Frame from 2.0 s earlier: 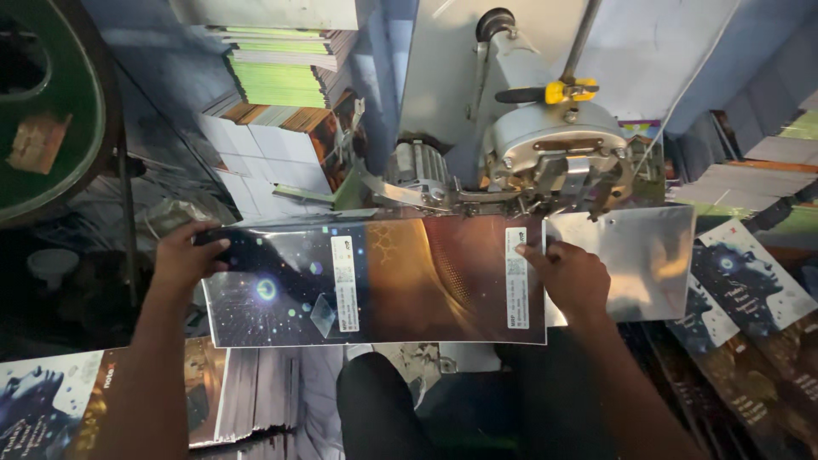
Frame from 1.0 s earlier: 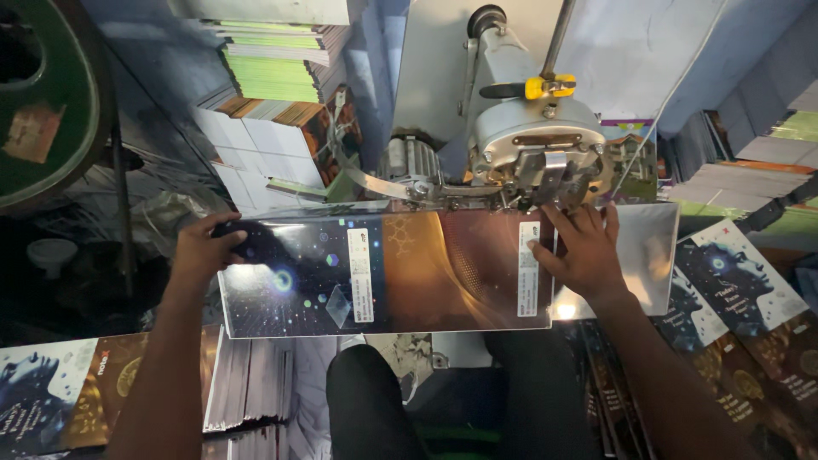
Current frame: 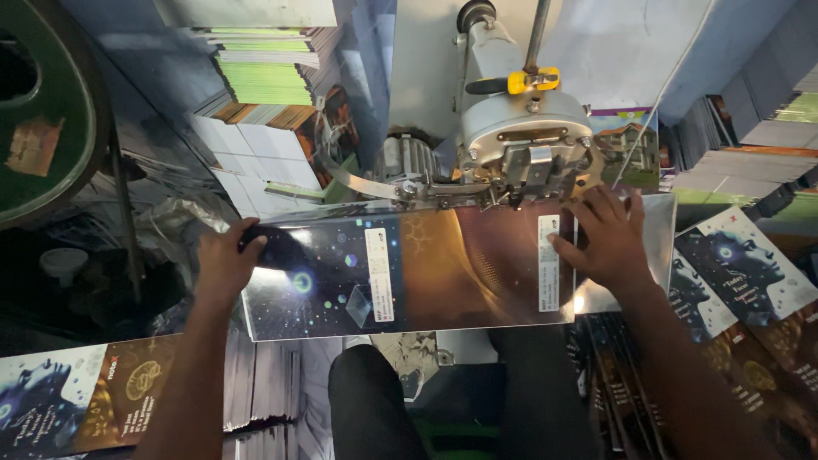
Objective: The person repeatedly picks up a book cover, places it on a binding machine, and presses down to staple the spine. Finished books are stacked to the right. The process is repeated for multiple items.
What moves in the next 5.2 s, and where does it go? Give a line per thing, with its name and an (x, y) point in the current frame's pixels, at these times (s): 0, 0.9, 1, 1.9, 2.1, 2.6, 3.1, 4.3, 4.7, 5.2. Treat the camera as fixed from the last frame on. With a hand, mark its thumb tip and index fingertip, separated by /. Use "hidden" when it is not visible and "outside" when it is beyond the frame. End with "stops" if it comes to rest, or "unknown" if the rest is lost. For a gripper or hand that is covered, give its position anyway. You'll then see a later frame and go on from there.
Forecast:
blue and brown glossy booklet: (406, 271) (438, 270) (442, 270) (485, 266) (487, 266) (519, 260) (543, 257) (591, 257) (598, 255) (605, 254)
left hand: (264, 241)/(253, 219) (292, 239)/(281, 217) (297, 241)/(286, 218) (339, 238)/(327, 214) (341, 239)/(327, 213) (364, 244)/(339, 220) (389, 250)/(381, 227) (430, 264)/(431, 229) (439, 264)/(438, 232) (447, 263)/(449, 230)
right hand: (555, 242)/(570, 205) (582, 236)/(600, 193) (576, 229)/(597, 194) (552, 230)/(572, 203) (552, 229)/(575, 199) (526, 229)/(537, 202) (546, 228)/(560, 199) (531, 229)/(549, 195) (538, 225)/(557, 196) (525, 226)/(541, 189)

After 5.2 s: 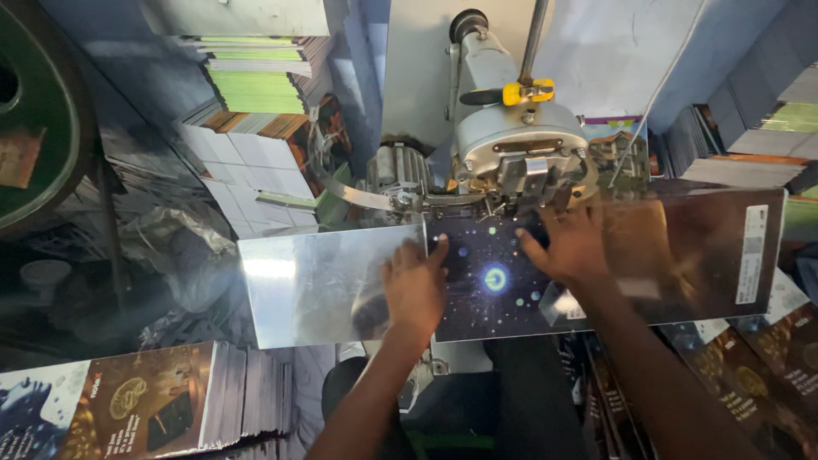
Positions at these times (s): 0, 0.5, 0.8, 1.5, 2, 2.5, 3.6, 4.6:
blue and brown glossy booklet: (601, 264) (636, 260) (650, 258) (647, 262) (654, 264) (733, 272) outside (734, 338)
left hand: (443, 274)/(445, 240) (472, 275)/(475, 238) (477, 280)/(481, 243) (477, 278)/(479, 242) (481, 279)/(482, 240) (489, 280)/(489, 238) (494, 283)/(493, 240) (491, 289)/(491, 245)
right hand: (521, 237)/(536, 200) (523, 237)/(540, 203) (537, 235)/(564, 217) (583, 246)/(580, 215) (651, 242)/(637, 208) (732, 243)/(735, 219) outside (666, 270)/(696, 229)

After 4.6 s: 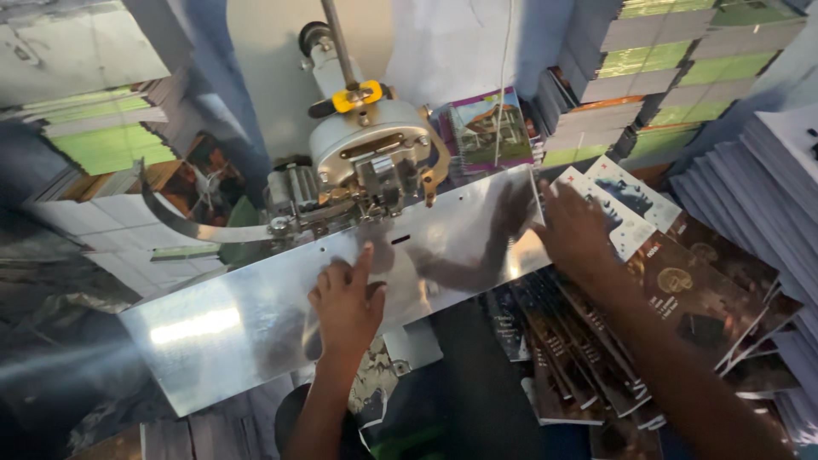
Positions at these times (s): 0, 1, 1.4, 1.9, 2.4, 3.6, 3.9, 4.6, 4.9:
left hand: (382, 290)/(368, 249) (255, 325)/(254, 320) (197, 370)/(182, 355) outside outside outside outside outside outside
right hand: (532, 227)/(545, 185) (319, 309)/(297, 272) (268, 308)/(246, 270) (255, 305)/(234, 265) (253, 304)/(232, 264) (251, 313)/(230, 273) (251, 312)/(229, 273) (248, 314)/(227, 274) (234, 368)/(216, 329)

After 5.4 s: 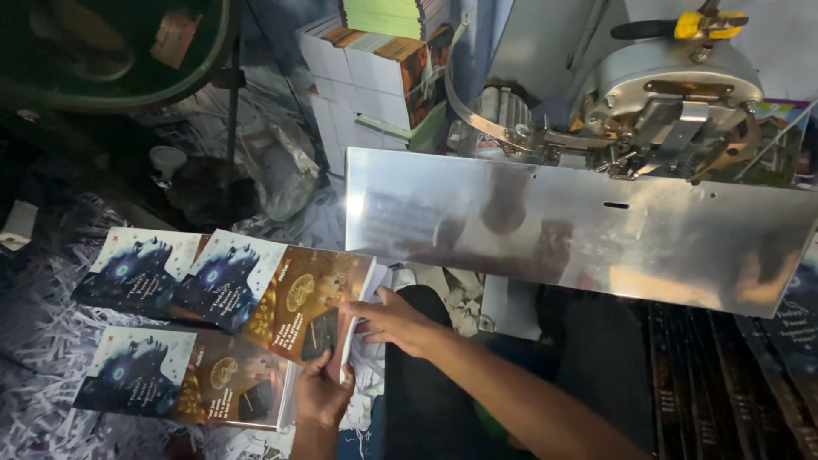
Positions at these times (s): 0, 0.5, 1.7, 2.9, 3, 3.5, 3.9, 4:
blue and brown glossy booklet: (266, 289) (277, 294) (284, 295) (314, 282) stops
left hand: (324, 353)/(324, 341) (348, 363)/(350, 347) (333, 336)/(346, 322) (355, 258)/(351, 232) (355, 258)/(349, 235) (334, 254)/(333, 245) (336, 248)/(331, 240) (338, 247)/(331, 240)
right hand: (345, 304)/(364, 294) (347, 308)/(353, 279) (356, 302)/(353, 270) (400, 281)/(393, 251) (400, 282)/(395, 250) (393, 289)/(423, 223) (405, 311)/(408, 298) (405, 311)/(408, 297)

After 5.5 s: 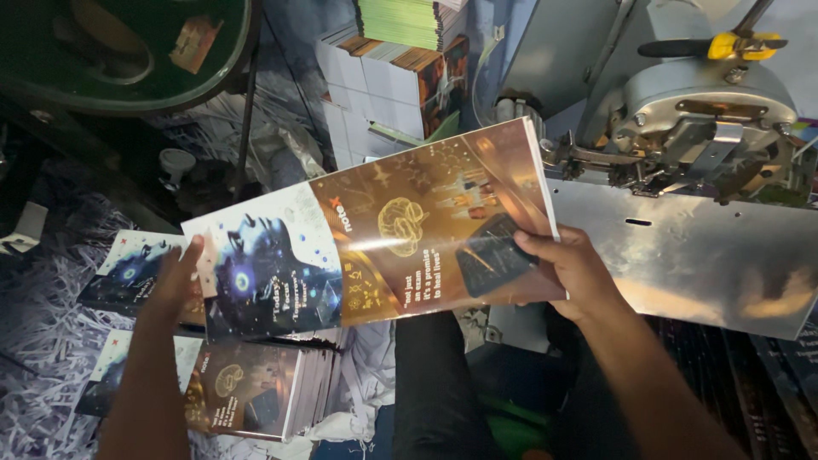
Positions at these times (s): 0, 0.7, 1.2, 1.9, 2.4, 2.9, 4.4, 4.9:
blue and brown glossy booklet: (351, 249) (323, 224) (297, 238) (287, 249) (279, 270) (247, 187) (402, 211) (447, 219)
left hand: (200, 241)/(196, 244) (138, 292)/(140, 264) (60, 239)/(30, 217) (68, 235)/(39, 212) (60, 236)/(44, 223) (37, 148)/(37, 143) (268, 152)/(265, 132) (308, 158)/(306, 140)
right hand: (523, 237)/(509, 226) (523, 209)/(516, 208) (536, 192)/(488, 202) (545, 207)/(510, 222) (516, 230)/(492, 245) (486, 201)/(456, 186) (578, 192)/(576, 213) (634, 201)/(633, 220)

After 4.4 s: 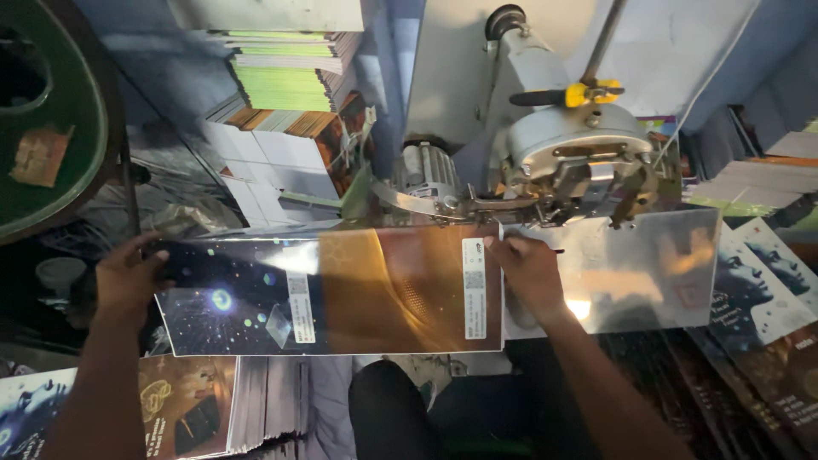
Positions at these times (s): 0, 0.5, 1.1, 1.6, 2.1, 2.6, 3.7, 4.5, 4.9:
blue and brown glossy booklet: (326, 291) (375, 288) (417, 285) (423, 287) (423, 286) (429, 285) (488, 282) (504, 285) (521, 288)
left hand: (168, 257)/(162, 236) (215, 255)/(210, 235) (253, 250)/(249, 229) (260, 253)/(256, 231) (258, 253)/(253, 229) (265, 251)/(261, 229) (326, 251)/(317, 227) (341, 257)/(307, 234) (356, 256)/(347, 243)
right hand: (489, 241)/(494, 258) (542, 235)/(548, 251) (586, 231)/(604, 237) (590, 239)/(589, 208) (591, 240)/(590, 209) (594, 237)/(593, 206) (656, 236)/(654, 207) (588, 242)/(586, 215) (602, 239)/(611, 214)

